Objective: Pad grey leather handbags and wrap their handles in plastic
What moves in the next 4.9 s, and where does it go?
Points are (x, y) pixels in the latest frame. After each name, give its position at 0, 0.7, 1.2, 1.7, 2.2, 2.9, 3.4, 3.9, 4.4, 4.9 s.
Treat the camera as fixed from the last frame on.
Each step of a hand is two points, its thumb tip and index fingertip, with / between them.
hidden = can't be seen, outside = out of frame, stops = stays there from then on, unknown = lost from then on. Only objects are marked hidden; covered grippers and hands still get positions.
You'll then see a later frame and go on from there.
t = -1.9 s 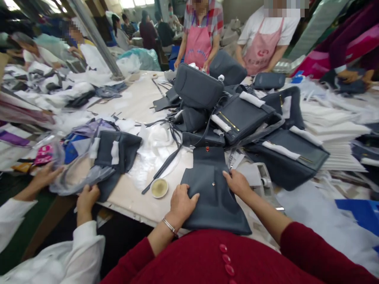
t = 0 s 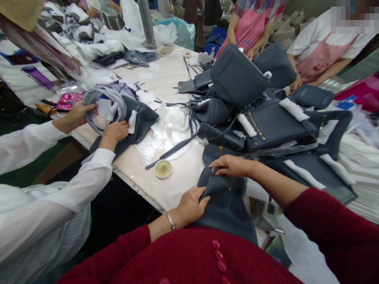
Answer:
flat grey leather handbag with flap: (227, 201) (221, 197) (221, 195) (217, 193) (216, 194) (217, 204) (225, 212) (225, 203) stops
left hand: (208, 198)/(208, 194) (206, 178)/(202, 182) (209, 168)/(205, 172) (211, 163)/(205, 168) (223, 175)/(225, 174) unknown
right hand: (216, 174)/(212, 175) (206, 163)/(208, 161) (246, 181)/(248, 184) (240, 187)/(239, 186) (237, 188)/(235, 188) (237, 209)/(239, 216) (235, 201)/(238, 187) (229, 198)/(236, 183) (229, 199)/(236, 183) (235, 205)/(240, 188)

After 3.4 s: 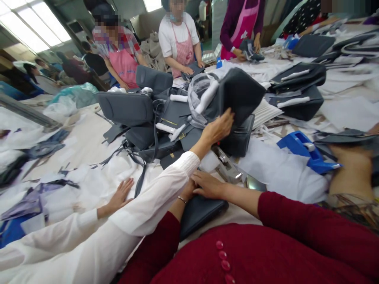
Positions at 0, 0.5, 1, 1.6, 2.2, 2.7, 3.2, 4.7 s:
flat grey leather handbag with flap: (198, 207) (209, 188) stops
grey handbag with plastic-wrapped handles: (230, 101) (230, 101) (230, 101) (230, 101) (221, 120) (255, 70) (250, 80) (257, 81)
left hand: (212, 141)/(211, 147) (196, 136)/(194, 138) (185, 191)/(177, 181) (192, 192)/(191, 179) (191, 189)/(190, 178) unknown
right hand: (196, 192)/(191, 179) (196, 191)/(194, 174) (197, 192)/(195, 174) (200, 194)/(196, 177) (215, 130)/(220, 129) (274, 43)/(274, 50) (237, 89)/(239, 90) (259, 161)/(259, 164)

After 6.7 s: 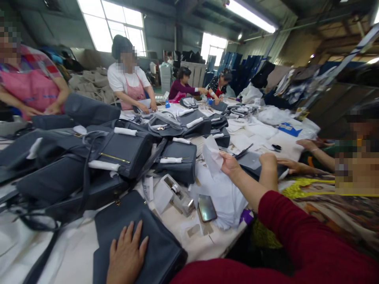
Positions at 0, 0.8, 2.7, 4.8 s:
thin white padding sheet: (213, 155) (144, 222) (133, 235) (125, 235)
left hand: (144, 240)/(140, 224) (139, 274)/(138, 250) (139, 228)/(136, 217) (130, 241)/(120, 233)
right hand: (219, 154)/(217, 152) (124, 254)/(124, 255) outside unknown

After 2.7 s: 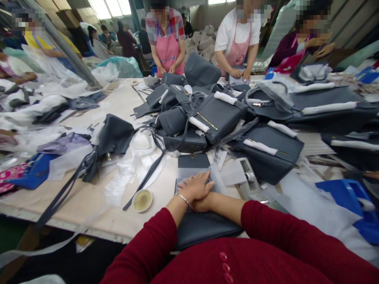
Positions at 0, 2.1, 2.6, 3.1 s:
left hand: (213, 184)/(210, 173) (205, 187)/(198, 176) (207, 182)/(206, 174) (208, 187)/(207, 174)

